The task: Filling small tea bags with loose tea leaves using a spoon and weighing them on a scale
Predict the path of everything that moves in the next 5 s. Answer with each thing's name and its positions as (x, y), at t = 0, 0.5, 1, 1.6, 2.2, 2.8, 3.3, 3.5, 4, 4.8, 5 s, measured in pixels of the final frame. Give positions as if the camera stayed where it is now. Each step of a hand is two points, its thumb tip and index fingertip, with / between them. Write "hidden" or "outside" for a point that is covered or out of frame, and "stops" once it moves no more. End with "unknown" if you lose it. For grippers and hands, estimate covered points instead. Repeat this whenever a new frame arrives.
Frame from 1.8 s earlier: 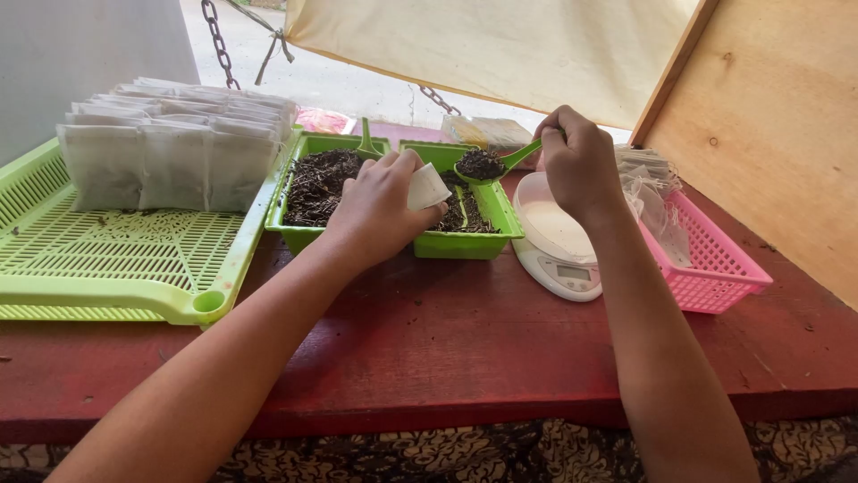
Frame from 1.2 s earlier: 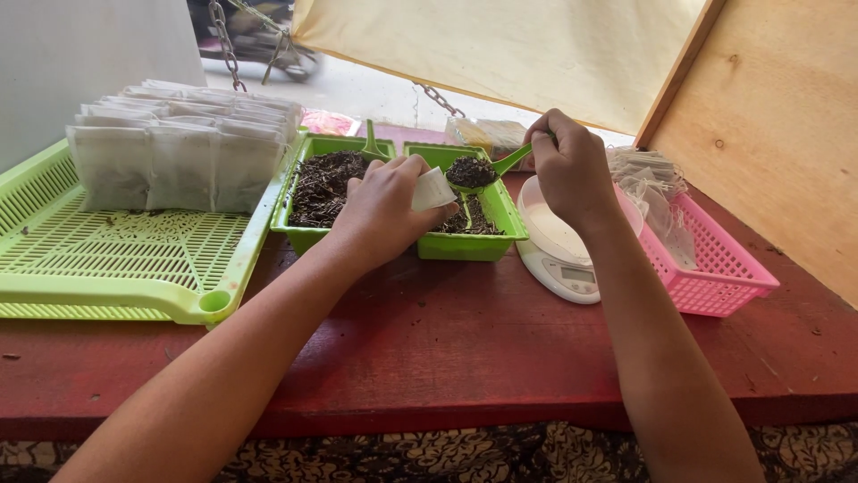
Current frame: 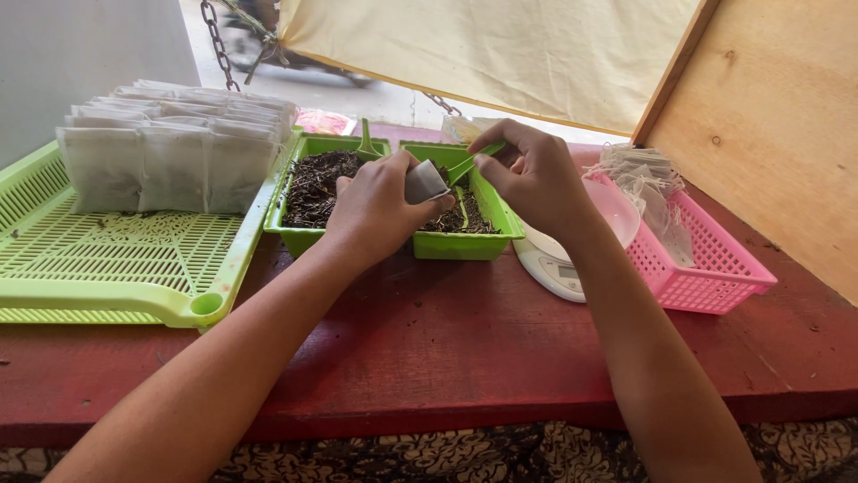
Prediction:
white drawstring tea bag: (424, 184) (424, 177) (421, 144) (411, 132) (411, 130) (407, 132) (409, 139) (413, 140) (447, 159) (462, 111) (454, 105)
green plastic spoon: (464, 166) (451, 158) (457, 123) (486, 126) (465, 184) (457, 192) (472, 169) (474, 190) (474, 201) (462, 206) (462, 206)
left hand: (445, 204)/(421, 179) (445, 199)/(425, 158) (440, 167)/(424, 134) (429, 136)/(425, 125) (424, 133)/(424, 117) (420, 153)/(409, 113) (412, 140)/(421, 127) (417, 139)/(434, 139) (448, 150)/(445, 130) (447, 159)/(440, 136) (438, 148)/(431, 129)
right hand: (483, 165)/(473, 156) (465, 159)/(459, 146) (490, 132)/(493, 115) (515, 133)/(517, 123) (478, 190)/(475, 189) (479, 193)/(479, 193) (498, 165)/(500, 161) (500, 171)/(495, 168) (484, 173)/(484, 173) (459, 147)/(471, 150) (459, 145)/(464, 144)

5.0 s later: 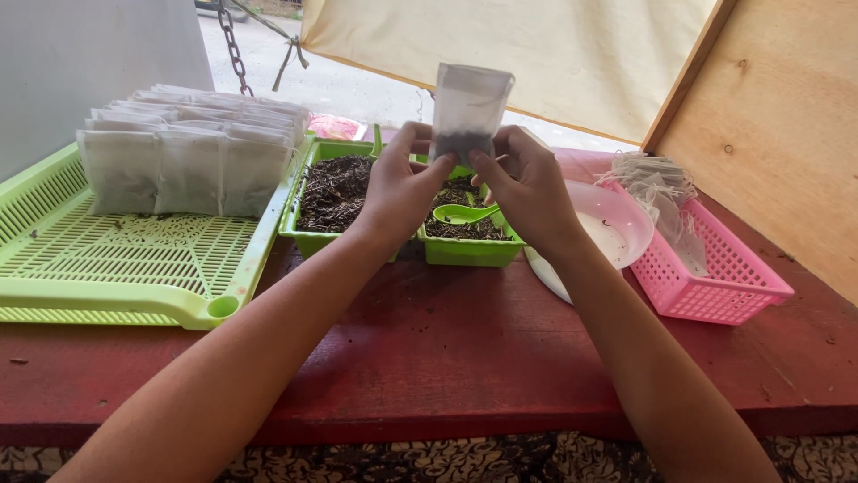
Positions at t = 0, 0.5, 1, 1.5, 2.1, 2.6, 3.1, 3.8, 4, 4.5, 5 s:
white drawstring tea bag: (469, 114) (467, 116) (469, 118) (467, 124) (472, 125) (466, 125) (457, 128) (469, 124) (480, 119) (478, 130) (466, 139)
left hand: (452, 156)/(445, 137) (452, 160)/(444, 142) (446, 159)/(445, 143) (441, 163)/(443, 151) (457, 172)/(453, 153) (449, 174)/(446, 151) (443, 172)/(439, 151) (459, 158)/(455, 148) (462, 153)/(457, 146) (448, 157)/(451, 153) (460, 155)/(456, 149)
right hand: (473, 154)/(478, 153) (478, 160)/(476, 147) (471, 166)/(473, 154) (457, 176)/(469, 156) (466, 168)/(472, 152) (462, 170)/(476, 145) (471, 166)/(475, 150) (467, 167)/(474, 149) (476, 158)/(485, 144) (479, 145)/(479, 147) (469, 155)/(480, 160)

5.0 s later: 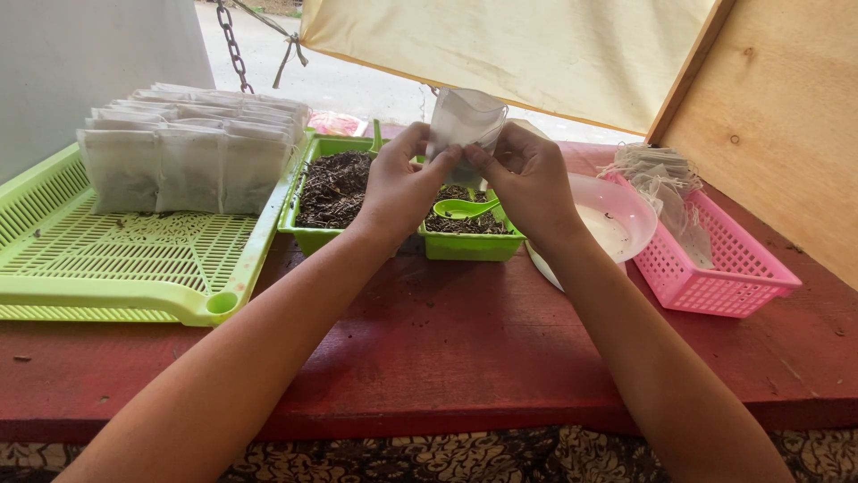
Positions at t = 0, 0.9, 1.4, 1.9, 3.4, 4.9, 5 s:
right hand: (468, 147)/(479, 152) (468, 149)/(472, 148) (483, 141)/(481, 144) (469, 148)/(471, 131) (483, 136)/(484, 137) (483, 127)/(482, 135) (477, 135)/(480, 142)

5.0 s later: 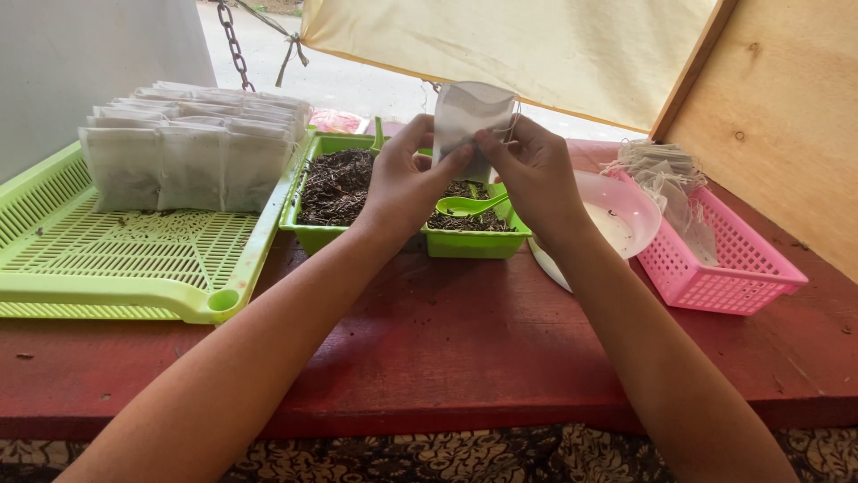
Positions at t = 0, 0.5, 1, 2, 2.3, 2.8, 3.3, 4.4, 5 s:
white drawstring tea bag: (472, 127) (478, 119) (471, 119) (476, 95) (471, 96) (469, 100) (465, 102) (501, 125) (608, 183)
left hand: (472, 149)/(460, 134) (476, 144)/(468, 146) (467, 135)/(464, 140) (465, 143)/(460, 130) (459, 142)/(459, 131) (454, 145)/(458, 137) (467, 153)/(458, 137) (495, 167)/(481, 164) (599, 160)/(607, 157)
right hand: (480, 131)/(483, 138) (508, 115)/(500, 132) (492, 122)/(495, 141) (496, 129)/(489, 135) (481, 135)/(481, 136) (470, 138)/(485, 148) (468, 140)/(478, 144) (519, 123)/(526, 135) (634, 163)/(636, 160)

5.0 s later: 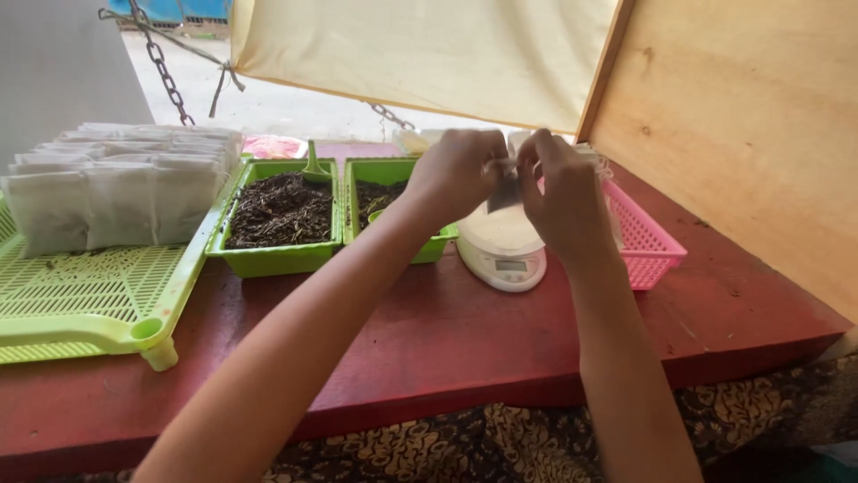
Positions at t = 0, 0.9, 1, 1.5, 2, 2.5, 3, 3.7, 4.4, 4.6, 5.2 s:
white drawstring tea bag: (505, 182) (510, 214) (511, 220) (507, 216) (507, 216) (507, 216) (507, 216) (507, 216) (507, 216) (507, 216) (504, 194)
left hand: (498, 164)/(506, 160) (498, 206)/(492, 219) (501, 208)/(496, 217) (483, 196)/(486, 194) (495, 202)/(488, 203) (498, 199)/(486, 201) (498, 206)/(488, 208) (500, 207)/(490, 208) (500, 207)/(490, 212) (499, 207)/(489, 214) (499, 196)/(479, 197)
right hand: (524, 164)/(524, 161) (509, 188)/(517, 211) (505, 178)/(516, 205) (516, 164)/(527, 211) (519, 158)/(518, 199) (519, 153)/(525, 185) (519, 166)/(526, 179) (536, 171)/(538, 178) (514, 180)/(521, 196) (512, 176)/(520, 195) (515, 176)/(520, 183)

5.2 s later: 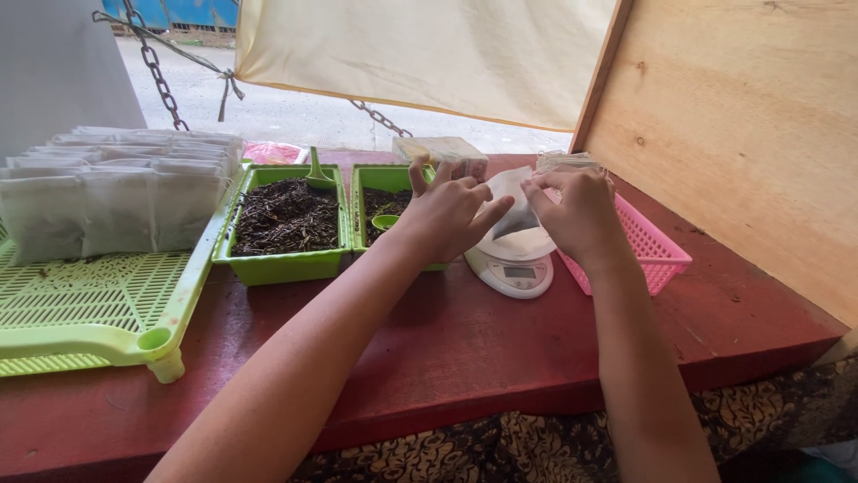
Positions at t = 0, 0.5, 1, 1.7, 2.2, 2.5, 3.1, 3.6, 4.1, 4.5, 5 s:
white drawstring tea bag: (512, 201) (512, 161) (487, 165) (215, 154) (170, 203) (169, 218) (165, 214) (150, 205) (158, 206) (163, 222) (163, 222)
left hand: (509, 202)/(486, 204) (512, 172)/(479, 159) (476, 169)/(455, 176) (204, 148)/(209, 129) (168, 199)/(167, 177) (161, 210)/(156, 189) (160, 229)/(161, 201) (155, 232)/(168, 195) (160, 230)/(160, 194) (175, 219)/(154, 233) (101, 67)/(125, 118)
right hand: (524, 183)/(527, 190) (535, 162)/(536, 154) (499, 166)/(500, 165) (237, 152)/(242, 158) (198, 192)/(191, 191) (200, 204)/(202, 204) (200, 198)/(207, 195) (121, 227)/(164, 237) (123, 228)/(198, 264) (136, 181)/(181, 230) (535, 122)/(523, 125)

